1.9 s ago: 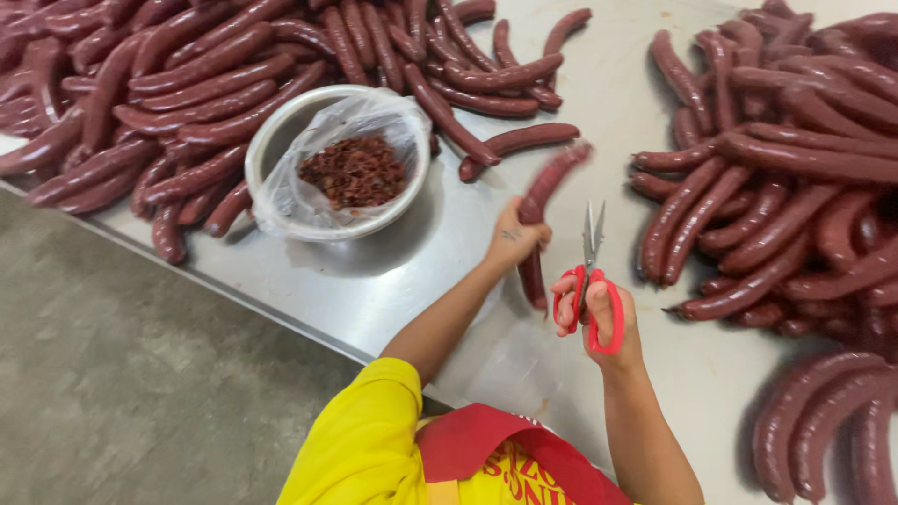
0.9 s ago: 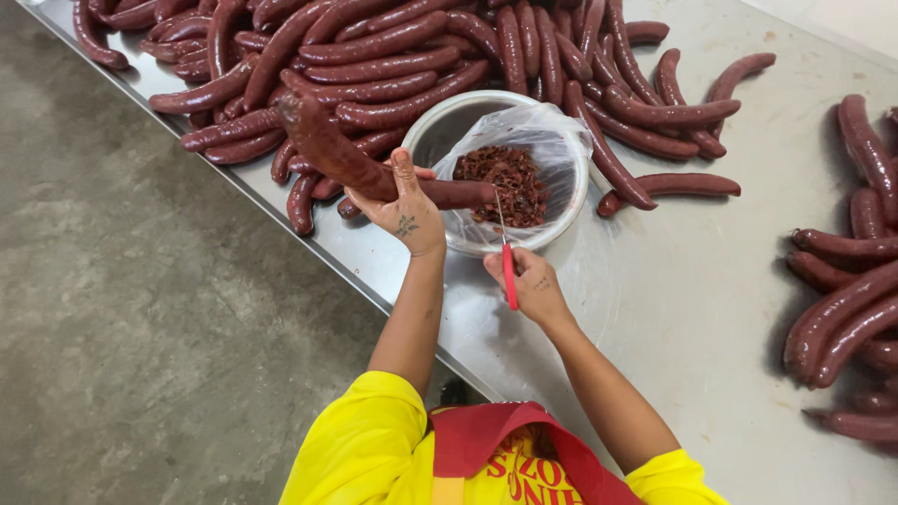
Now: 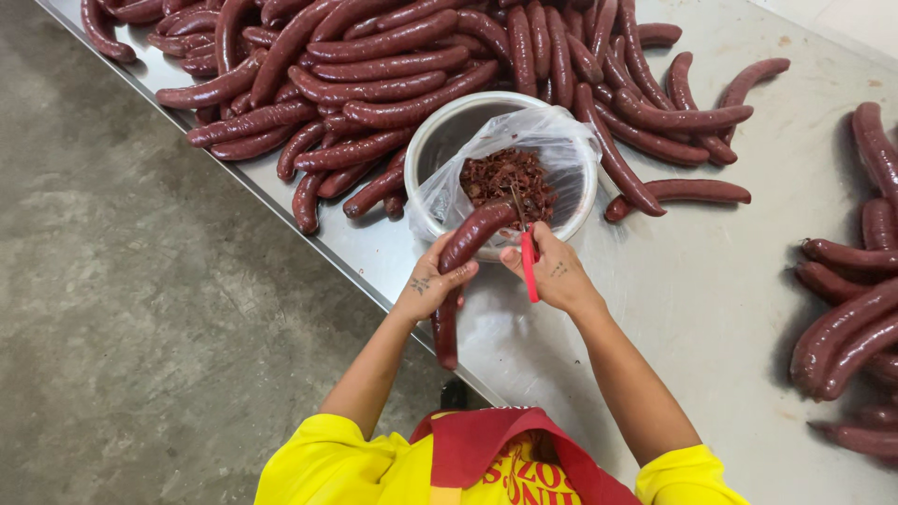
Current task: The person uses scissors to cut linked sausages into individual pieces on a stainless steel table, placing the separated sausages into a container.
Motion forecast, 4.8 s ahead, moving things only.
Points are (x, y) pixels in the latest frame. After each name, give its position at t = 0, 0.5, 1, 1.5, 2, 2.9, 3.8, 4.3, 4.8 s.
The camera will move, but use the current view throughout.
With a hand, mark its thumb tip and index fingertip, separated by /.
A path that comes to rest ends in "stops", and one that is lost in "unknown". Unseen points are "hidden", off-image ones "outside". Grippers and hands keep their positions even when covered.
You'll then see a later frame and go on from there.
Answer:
red-handled scissors: (526, 245) (530, 248) (596, 272) (782, 406) outside (678, 431) (631, 349) (629, 317) (550, 286)
long dark red sausage: hidden hidden hidden hidden hidden (565, 282) (516, 272) (512, 249) (406, 182)
long dark red sausage with a casing tail: hidden hidden hidden hidden hidden (776, 274) (684, 248) stops
long dark red sausage: hidden hidden hidden hidden hidden (598, 311) (557, 347) stops
short dark red sausage: hidden hidden hidden hidden hidden (770, 358) (701, 366) stops
short dark red sausage: hidden hidden hidden hidden hidden (834, 311) (737, 303) stops
right hand: (502, 250)/(522, 245) (513, 246)/(520, 268) (584, 275)/(574, 290) (779, 411)/(738, 408) outside (711, 426)/(661, 441) (674, 333)/(610, 357) (653, 297)/(621, 325) (537, 289)/(538, 291)

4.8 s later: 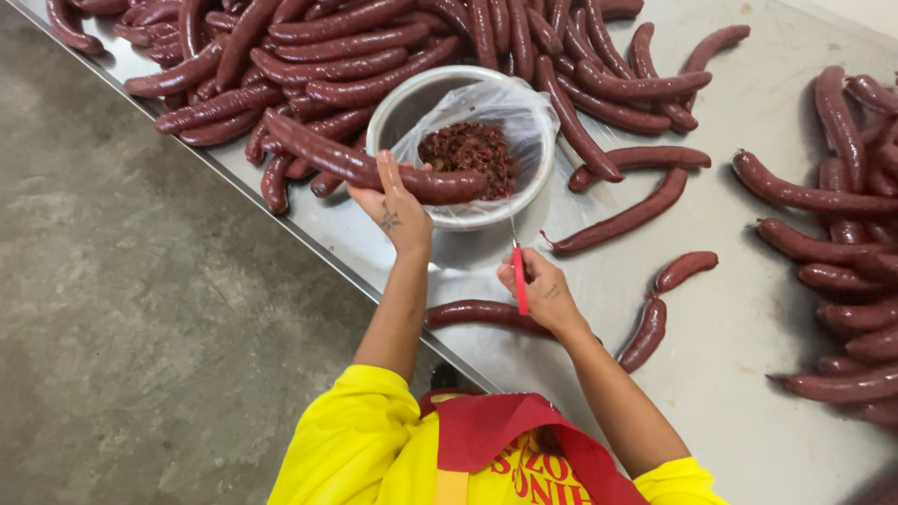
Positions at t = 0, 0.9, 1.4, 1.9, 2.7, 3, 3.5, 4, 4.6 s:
red-handled scissors: (518, 262) (482, 229) (508, 225) (498, 224) (716, 357) (607, 337) (611, 290) (576, 281) (497, 226)
long dark red sausage: (368, 168) (349, 134) (396, 90) hidden hidden hidden hidden hidden hidden
long dark red sausage: (505, 316) (505, 316) (505, 316) (505, 316) (513, 299) (531, 269) (519, 267) (391, 146) (359, 174)
short dark red sausage: (645, 337) (645, 337) (645, 337) (645, 337) (645, 337) (634, 269) (610, 269) stops
short dark red sausage: (683, 268) (683, 268) (683, 268) (683, 268) (683, 268) (702, 276) (685, 274) stops
left hand: (384, 155)/(363, 156) (380, 135)/(357, 121) (428, 108)/(408, 91) unknown
right hand: (504, 266)/(507, 268) (467, 234)/(471, 247) (492, 229)/(496, 249) (490, 235)/(485, 248) (766, 369)/(665, 357) (651, 333)/(576, 347) (644, 277)/(591, 306) (576, 281)/(554, 288) (480, 232)/(479, 239)

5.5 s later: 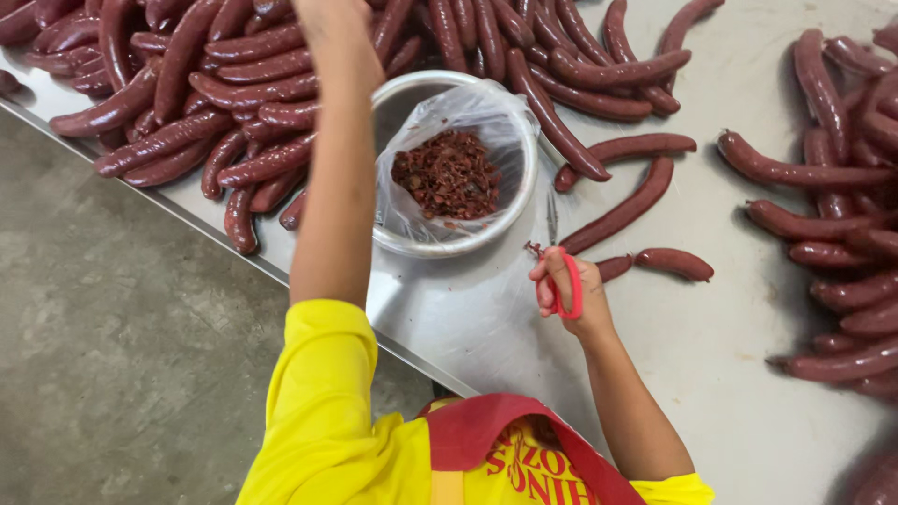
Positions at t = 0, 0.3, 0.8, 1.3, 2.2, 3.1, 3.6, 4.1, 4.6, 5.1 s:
red-handled scissors: (557, 262) (626, 298) (663, 345) (547, 298) (565, 248) (521, 338) (522, 324) (548, 301) (577, 305) (562, 294)
short dark red sausage: (606, 269) (606, 269) (596, 257) (508, 228) (465, 267) (463, 283) (471, 290) (420, 183) hidden hidden
short dark red sausage: (675, 262) (675, 262) (649, 251) (489, 153) (490, 233) (504, 304) (505, 302) (505, 302) (505, 302) (490, 253)
left hand: outside (569, 217)/(576, 207) (610, 258)/(611, 241) (453, 164)/(471, 175) (493, 257)/(486, 254) (452, 294)/(465, 273) (467, 300)/(475, 278) (430, 187)/(417, 161) (527, 246)/(546, 215) (485, 266)/(471, 237)
right hand: (556, 247)/(537, 278) (637, 287)/(597, 308) (675, 340)/(632, 357) (556, 298)/(526, 315) (576, 224)/(549, 259) (533, 323)/(510, 361) (512, 324)/(512, 350) (544, 301)/(531, 321) (576, 306)/(558, 327) (553, 295)/(540, 312)

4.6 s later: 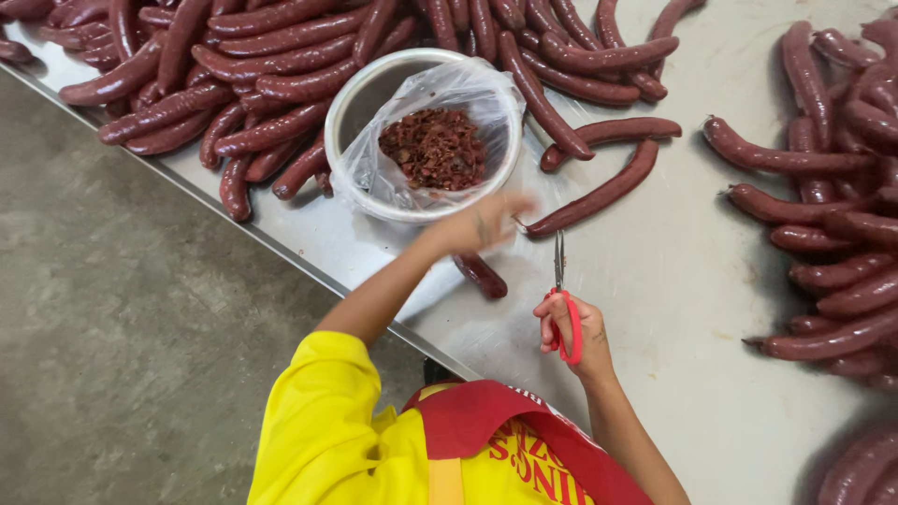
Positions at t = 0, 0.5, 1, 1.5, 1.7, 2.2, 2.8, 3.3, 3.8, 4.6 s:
red-handled scissors: (560, 296) (545, 284) (476, 241) (450, 222) (451, 221) (454, 237) (456, 230) (462, 217) (503, 202) (564, 292)
short dark red sausage: (480, 274) (465, 232) (412, 219) (366, 221) (372, 223) (339, 180) (349, 183) (359, 138) outside hidden
left hand: (513, 236)/(533, 205) (470, 255)/(458, 225) (432, 248)/(416, 210) (414, 217)/(413, 230) (412, 214)/(414, 224) (393, 177)/(359, 170) (405, 188)/(372, 173) (410, 156)/(394, 146) (398, 61)/(377, 47) (504, 92)/(491, 58)
right hand: (558, 296)/(540, 317) (535, 285)/(523, 302) (448, 259)/(483, 245) (432, 232)/(454, 241) (432, 225)/(445, 239) (447, 235)/(444, 259) (444, 227)/(452, 260) (441, 228)/(455, 240) (493, 188)/(485, 226) (593, 290)/(536, 304)

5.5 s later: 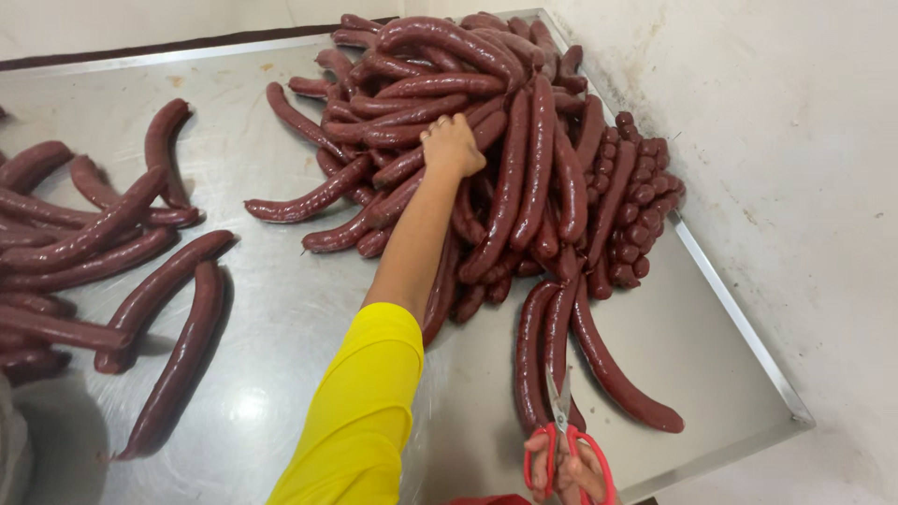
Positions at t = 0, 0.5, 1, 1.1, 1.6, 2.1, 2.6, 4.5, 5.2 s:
red-handled scissors: (561, 432) (527, 421) (470, 457) (438, 470) outside outside outside (183, 503) outside
long dark red sausage: hidden hidden (289, 371) (259, 400) (157, 504) (157, 504) outside hidden hidden
long dark red sausage: hidden hidden (322, 340) (313, 375) (243, 457) (243, 457) (243, 457) (243, 457) (248, 480)
long curved dark red sausage: hidden (447, 98) (315, 247) (289, 293) (206, 380) stops
long curved dark red sausage: hidden hidden (429, 205) (408, 238) (286, 410) stops
left hand: (474, 156)/(456, 121) (460, 222)/(442, 158) (322, 384)/(337, 325) (300, 410)/(329, 362) outside/(155, 477) outside outside outside (234, 471)/(155, 453)
right hand: (559, 426)/(522, 418) (523, 443)/(496, 430) (464, 485)/(446, 473) (437, 485)/(418, 484) outside outside outside outside outside

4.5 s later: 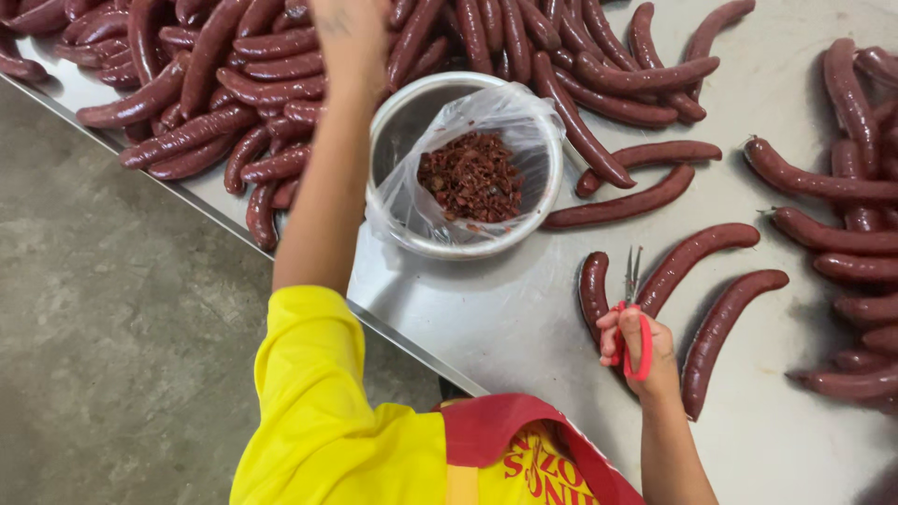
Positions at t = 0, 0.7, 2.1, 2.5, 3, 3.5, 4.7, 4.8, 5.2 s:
red-handled scissors: (630, 311) (678, 411) (540, 261) (498, 249) (519, 251) (768, 346) (505, 255) (495, 250) (484, 237)
long dark red sausage: (599, 320) (597, 327) (466, 275) (445, 290) (433, 278) (568, 115) stops
long curved dark red sausage: (716, 325) (716, 325) (716, 325) (716, 325) (716, 325) (716, 325) (350, 216) (336, 210) (341, 232)
left hand: outside/(415, 5) (622, 316)/(583, 263) (475, 246)/(463, 223) (446, 257)/(449, 236) (453, 256)/(429, 229) (668, 163)/(663, 128) (369, 184)/(341, 185) (354, 183)/(322, 182) (345, 234)/(321, 210)
right hand: (628, 308)/(603, 323) (671, 414)/(660, 421) (528, 268)/(528, 280) (478, 257)/(493, 268) (521, 243)/(511, 277) (794, 345)/(725, 344) (492, 259)/(496, 276) (482, 251)/(488, 271) (474, 224)/(480, 263)

